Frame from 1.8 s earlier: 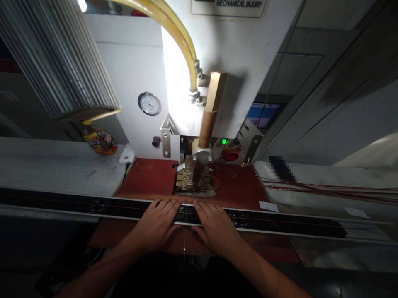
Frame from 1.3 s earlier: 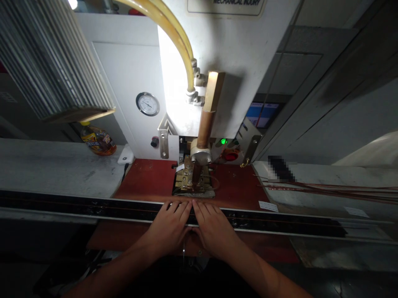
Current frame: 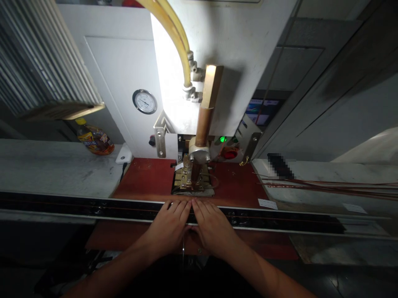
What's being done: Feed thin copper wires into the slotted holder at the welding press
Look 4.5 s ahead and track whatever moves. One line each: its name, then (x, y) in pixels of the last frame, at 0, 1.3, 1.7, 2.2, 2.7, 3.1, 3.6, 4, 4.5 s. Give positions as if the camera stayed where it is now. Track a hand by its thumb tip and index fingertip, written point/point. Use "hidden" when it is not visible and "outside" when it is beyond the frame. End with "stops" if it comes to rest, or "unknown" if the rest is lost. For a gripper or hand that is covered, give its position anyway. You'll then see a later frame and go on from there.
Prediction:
left hand: (190, 224)/(192, 206) (180, 224)/(183, 205) (177, 225)/(181, 205) (192, 226)/(194, 204) stops

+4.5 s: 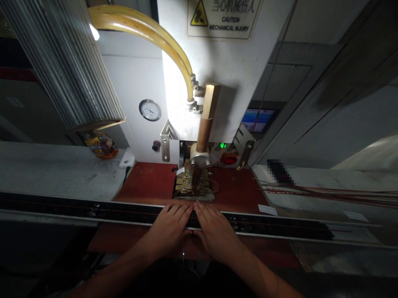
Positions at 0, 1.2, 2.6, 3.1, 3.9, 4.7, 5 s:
long metal channel holder with black slotted insert: (187, 219) (183, 219) (182, 218) (182, 218) (178, 218) stops
left hand: (191, 229)/(194, 209) (190, 230)/(193, 208) (191, 230)/(193, 209) (191, 230)/(194, 209) (179, 228)/(182, 209) (191, 230)/(195, 209) (191, 229)/(194, 209)

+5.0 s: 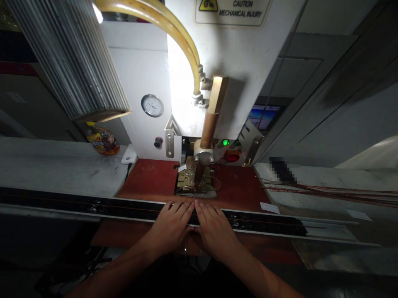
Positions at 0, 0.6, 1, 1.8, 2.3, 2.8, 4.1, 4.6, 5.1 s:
left hand: (193, 226)/(197, 205) (193, 226)/(194, 206) (193, 227)/(195, 206) (194, 227)/(195, 206) (186, 227)/(188, 206) (183, 226)/(185, 205) (193, 226)/(195, 204) stops

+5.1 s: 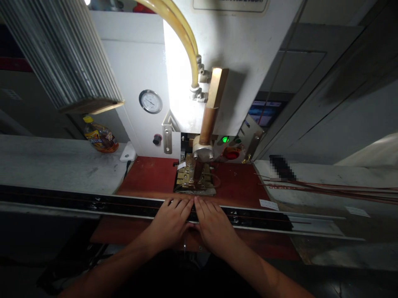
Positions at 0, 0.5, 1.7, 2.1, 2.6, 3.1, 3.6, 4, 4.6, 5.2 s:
long metal channel holder with black slotted insert: (173, 210) (171, 210) (163, 209) (163, 210) (163, 210) (164, 209) (164, 209) (164, 209) (161, 210) (157, 209)
left hand: (192, 223)/(195, 203) (190, 225)/(191, 204) (187, 223)/(190, 201) (187, 222)/(191, 201) (191, 223)/(192, 201) (189, 222)/(192, 202) (191, 223)/(192, 202) (191, 225)/(192, 203) (185, 224)/(187, 204) (182, 224)/(184, 202)

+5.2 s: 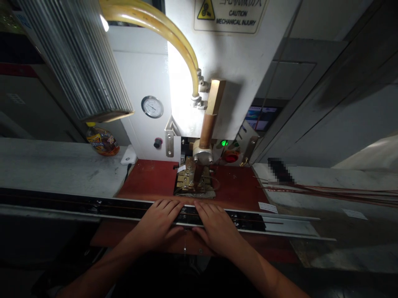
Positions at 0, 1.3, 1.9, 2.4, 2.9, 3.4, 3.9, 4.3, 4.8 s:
left hand: (182, 227)/(185, 205) (194, 226)/(197, 204) (194, 226)/(197, 205) (193, 226)/(197, 204) (193, 227)/(196, 205) (184, 227)/(187, 207) (182, 225)/(185, 206) (196, 227)/(199, 204) (196, 226)/(197, 204)

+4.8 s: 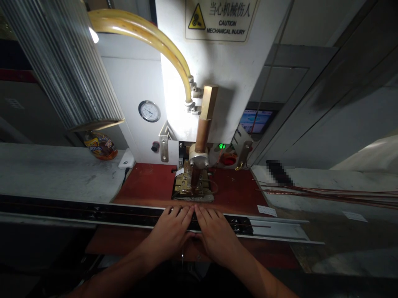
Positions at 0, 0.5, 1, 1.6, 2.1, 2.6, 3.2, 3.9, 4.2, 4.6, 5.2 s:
long metal channel holder with black slotted insert: (152, 218) (152, 217) (151, 218) (152, 217) (150, 218) (145, 217) (145, 217) (144, 217) (145, 217) (144, 216) (140, 217)
left hand: (193, 231)/(195, 208) (194, 231)/(197, 209) (194, 232)/(196, 210) (194, 233)/(196, 211) (189, 234)/(191, 211) (181, 232)/(184, 211) (196, 233)/(198, 209) (196, 232)/(197, 211) (194, 231)/(197, 210) (194, 231)/(196, 211) (185, 233)/(187, 212)

